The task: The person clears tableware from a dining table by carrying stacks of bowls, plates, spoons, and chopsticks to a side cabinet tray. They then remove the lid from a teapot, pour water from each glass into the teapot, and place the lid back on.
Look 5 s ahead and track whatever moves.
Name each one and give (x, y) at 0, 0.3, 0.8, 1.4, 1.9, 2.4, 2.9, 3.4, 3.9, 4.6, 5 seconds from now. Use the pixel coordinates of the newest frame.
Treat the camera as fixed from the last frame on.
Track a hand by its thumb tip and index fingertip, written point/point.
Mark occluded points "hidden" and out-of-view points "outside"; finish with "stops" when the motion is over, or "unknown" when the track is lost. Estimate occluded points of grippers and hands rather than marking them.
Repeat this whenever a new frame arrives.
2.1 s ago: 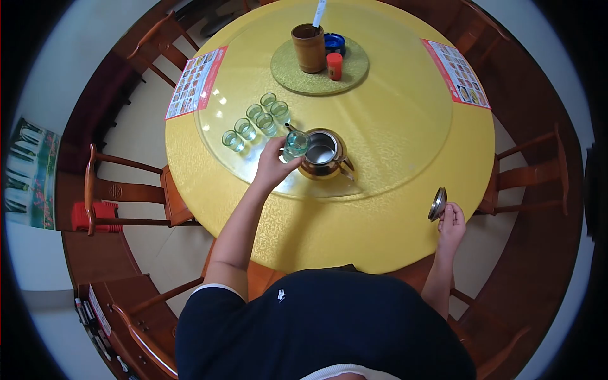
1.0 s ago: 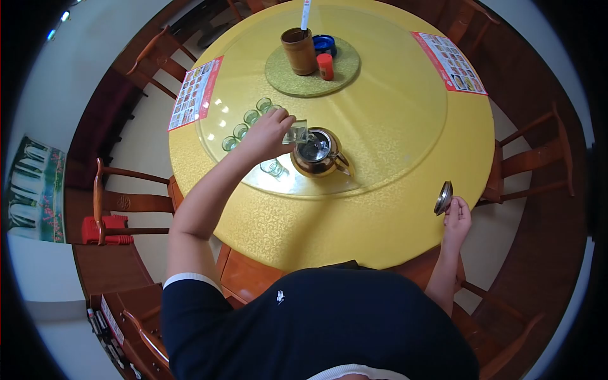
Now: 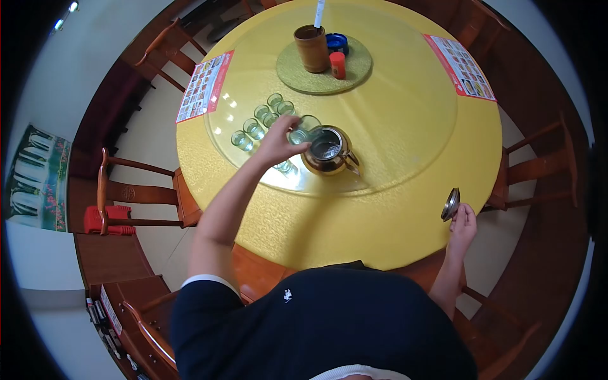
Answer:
round metal teapot lid: (451, 204) (444, 196) (432, 185) (436, 188) (435, 188) (441, 195) (448, 202) (448, 202) (453, 206) (449, 212) (404, 190)
small green drinking glass: (305, 129) (247, 143) (255, 160) stops
small green drinking glass: (241, 141) (241, 141) (241, 141) (241, 141) (237, 141) (273, 138) (301, 141) (309, 142) (316, 140) (307, 127) (238, 153)
left hand: (307, 145)/(302, 124) (261, 151)/(249, 143) (267, 168)/(254, 159) (246, 161)/(231, 152) (246, 144)/(233, 139) (280, 148)/(267, 130) (304, 154)/(296, 131) (309, 154)/(306, 130) (310, 145)/(321, 132) (311, 139)/(299, 119) (238, 160)/(223, 149)
right hand: (462, 207)/(459, 204) (456, 197)/(451, 194) (444, 185)/(441, 183) (447, 188)/(443, 186) (448, 189)/(444, 188) (453, 198)/(449, 195) (459, 204)/(456, 201) (460, 205)/(456, 201) (465, 209)/(462, 205) (462, 214)/(458, 212) (416, 190)/(414, 188)

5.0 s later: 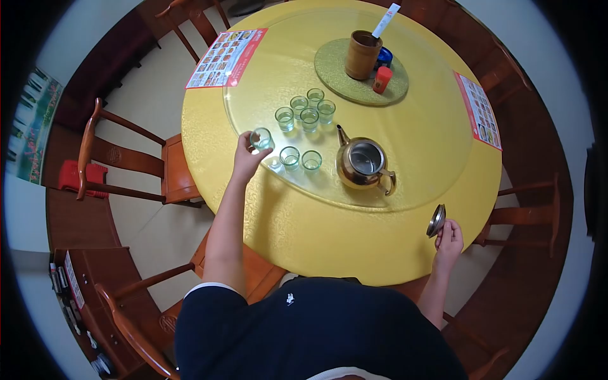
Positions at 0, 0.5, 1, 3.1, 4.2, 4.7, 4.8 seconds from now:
round metal teapot lid: (436, 220) (426, 214) (435, 226) hidden (446, 237) (444, 231) (444, 231)
small green drinking glass: (261, 140) (271, 149) stops
small green drinking glass: (285, 119) (285, 119) (284, 117) (381, 161) (255, 134) (261, 136) (261, 136)
left hand: (270, 150)/(254, 133) (275, 162)/(267, 140) (290, 129)/(285, 112) (374, 158)/(393, 161) (261, 143)/(249, 129) (266, 124)/(256, 101) (285, 118)/(278, 93)

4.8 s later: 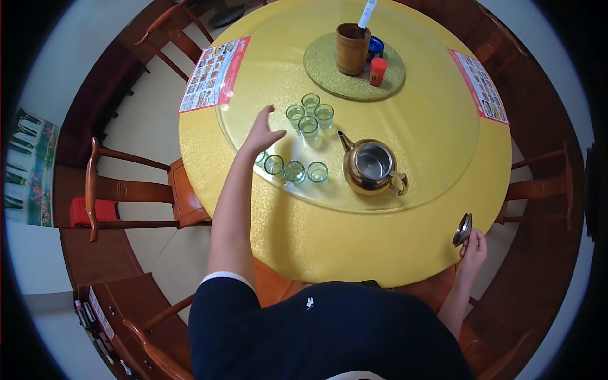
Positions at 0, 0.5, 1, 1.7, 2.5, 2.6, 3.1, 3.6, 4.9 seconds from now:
round metal teapot lid: (463, 229) (473, 243) (471, 235) (478, 246) stops
small green drinking glass: (295, 115) (290, 115) (322, 132) (377, 161) (386, 163) (387, 164) (331, 132) (314, 148) (317, 154)
left hand: (281, 132)/(269, 106) (295, 127)/(287, 111) (326, 149)/(316, 121) (370, 173)/(371, 147) (372, 163)/(390, 161) (372, 164)/(390, 163) (336, 145)/(320, 124) (312, 160)/(302, 144) (316, 131)/(299, 117)
right hand: (473, 233)/(471, 230) (483, 247)/(479, 244) (482, 240)/(478, 236) (488, 251)/(485, 247) stops

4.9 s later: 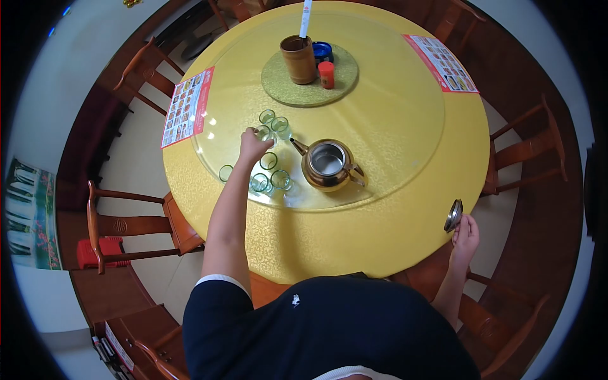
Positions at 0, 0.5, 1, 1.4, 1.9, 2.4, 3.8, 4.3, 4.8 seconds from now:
small green drinking glass: (263, 135) (290, 149) (312, 154) (318, 157) (315, 156) (320, 158) (251, 159) stops
left hand: (272, 142)/(256, 133) (296, 158)/(282, 134) (315, 166)/(308, 140) (316, 169)/(315, 143) (312, 161)/(323, 144) (317, 163)/(333, 151) (256, 171)/(246, 155) (289, 132)/(270, 122) (285, 128)/(262, 116)

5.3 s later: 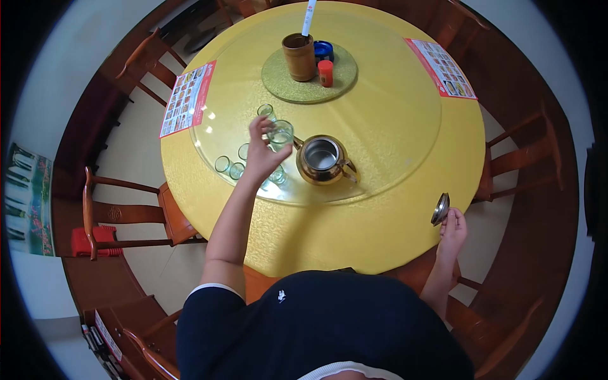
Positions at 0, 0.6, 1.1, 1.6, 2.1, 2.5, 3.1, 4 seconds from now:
small green drinking glass: (280, 134) (305, 152) (308, 153) (321, 152) (285, 123) (225, 142) (230, 151) (230, 149)
left hand: (290, 145)/(266, 116) (309, 163)/(303, 134) (304, 158)/(313, 137) (317, 157)/(332, 148) (289, 132)/(275, 112) (231, 147)/(218, 136) (234, 143)/(221, 131) (264, 120)/(249, 111)

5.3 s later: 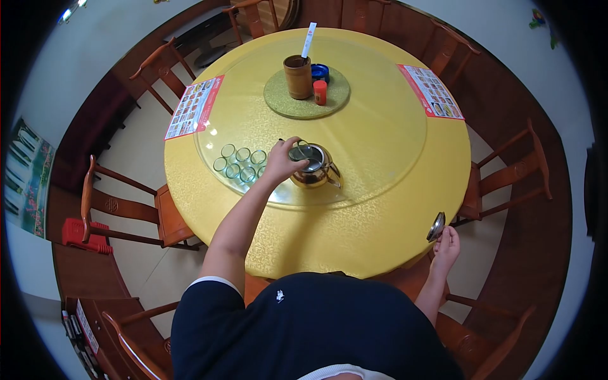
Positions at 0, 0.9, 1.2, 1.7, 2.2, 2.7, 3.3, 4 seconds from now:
round metal teapot lid: (436, 227) (434, 222) (435, 221) (429, 217) (356, 172) (303, 149) (302, 156) (306, 156)
small green drinking glass: (300, 153) (298, 150) (302, 148) (295, 147) (225, 124) (265, 137) (274, 153) (275, 156)
left hand: (305, 163)/(298, 140) (297, 160)/(308, 142) (299, 158)/(316, 150) (297, 153)/(308, 140) (235, 133)/(223, 119) (267, 148)/(263, 131) (273, 164)/(273, 148) (275, 167)/(272, 151)
right hand: (447, 229)/(444, 226) (446, 224)/(442, 222) (446, 223)/(443, 221) (439, 217)/(436, 216) (361, 168)/(362, 166) (305, 149)/(307, 143) (303, 154)/(304, 147) (325, 164)/(332, 167)

